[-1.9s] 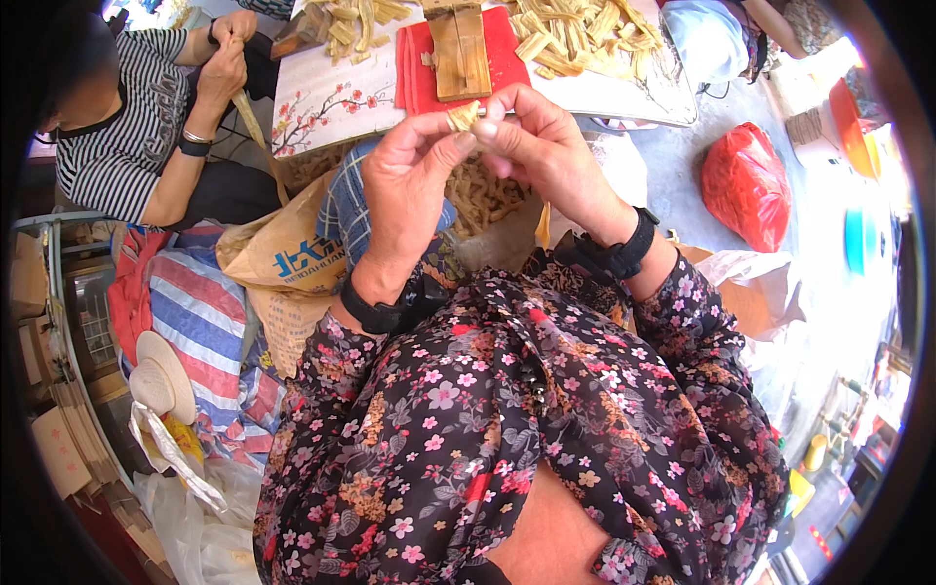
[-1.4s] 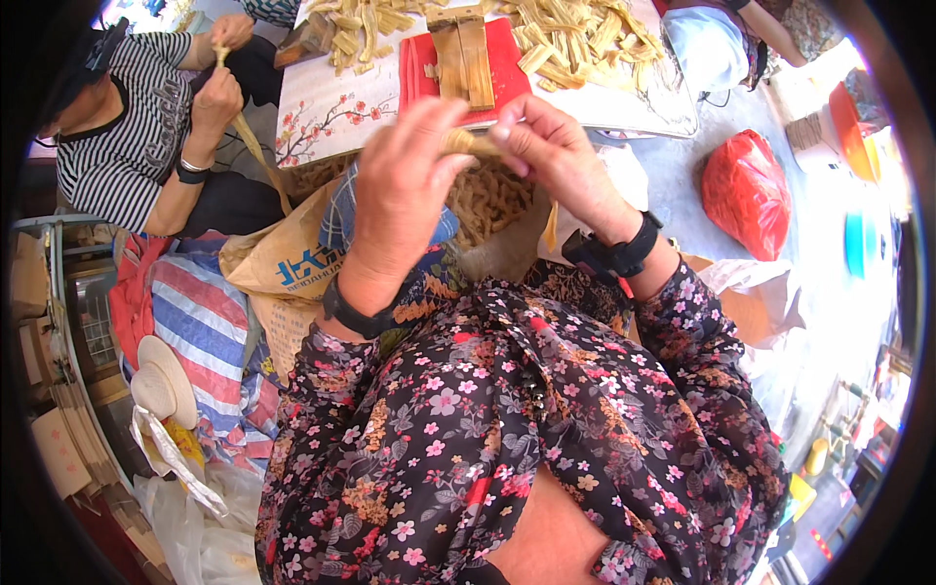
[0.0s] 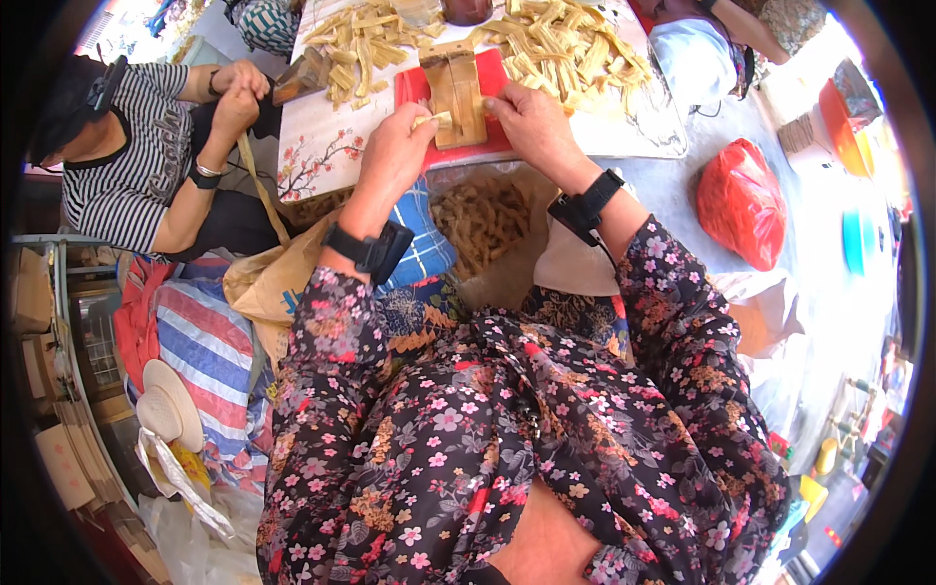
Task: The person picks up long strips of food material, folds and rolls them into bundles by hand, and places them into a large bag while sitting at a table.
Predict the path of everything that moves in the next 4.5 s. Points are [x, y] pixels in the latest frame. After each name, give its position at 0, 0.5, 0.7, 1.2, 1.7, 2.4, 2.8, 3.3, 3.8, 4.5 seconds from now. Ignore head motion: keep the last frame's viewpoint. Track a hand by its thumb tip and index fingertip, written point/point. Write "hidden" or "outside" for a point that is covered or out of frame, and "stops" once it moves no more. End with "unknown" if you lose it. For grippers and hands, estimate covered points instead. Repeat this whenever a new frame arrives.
yellow tofu skin strip: [436, 120] [445, 176] [442, 188] [453, 188] [442, 198] [456, 186] [462, 188] [453, 204] [468, 225] [455, 129]
left hand: [432, 119]/[424, 116] [436, 186]/[464, 181] [441, 202]/[463, 193] [447, 201]/[452, 186] [446, 190]/[445, 172] [435, 193]/[440, 180] [457, 202]/[449, 188] [419, 217]/[411, 202] [453, 231]/[455, 215] [437, 128]/[442, 126]
right hand: [489, 102]/[500, 108] [459, 245]/[448, 225] [454, 220]/[448, 209] [458, 198]/[465, 189] [453, 218]/[454, 190] [477, 198]/[466, 199] [489, 190]/[487, 195] [497, 200]/[500, 205] [469, 229]/[477, 237] [477, 120]/[478, 139]

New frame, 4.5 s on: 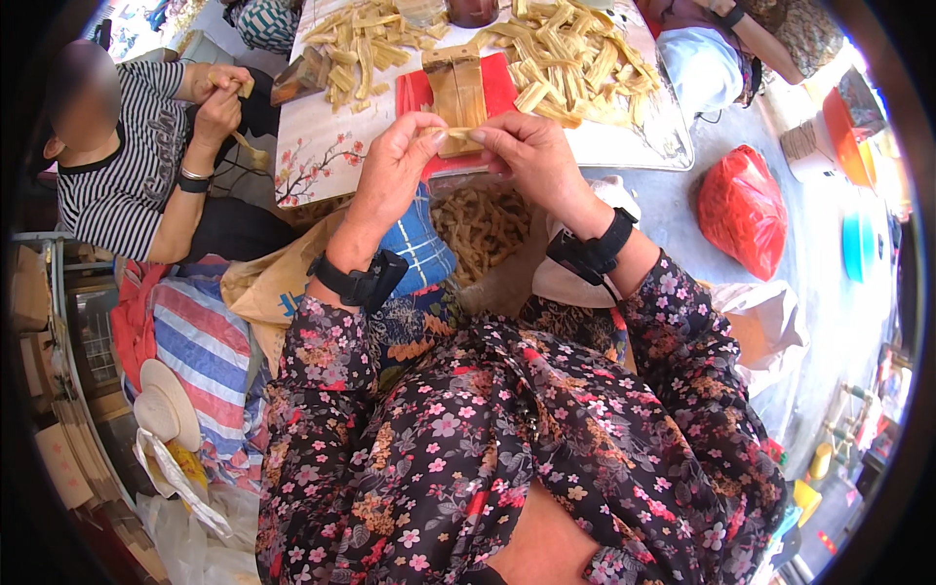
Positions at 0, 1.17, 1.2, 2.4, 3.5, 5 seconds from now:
yellow tofu skin strip: [458, 136] [472, 188] [474, 193] hidden hidden hidden
long yellow tofu skin strip: hidden hidden hidden hidden [588, 233] [507, 204]
left hand: [439, 135]/[445, 133] [464, 197]/[472, 183] [464, 203]/[471, 190] [468, 311]/[481, 310] [413, 233]/[443, 199] [456, 243]/[462, 207]
right hand: [481, 128]/[481, 147] [564, 104]/[556, 67] [552, 124]/[544, 95] [520, 244]/[522, 240] [706, 267]/[719, 262] [529, 184]/[508, 161]

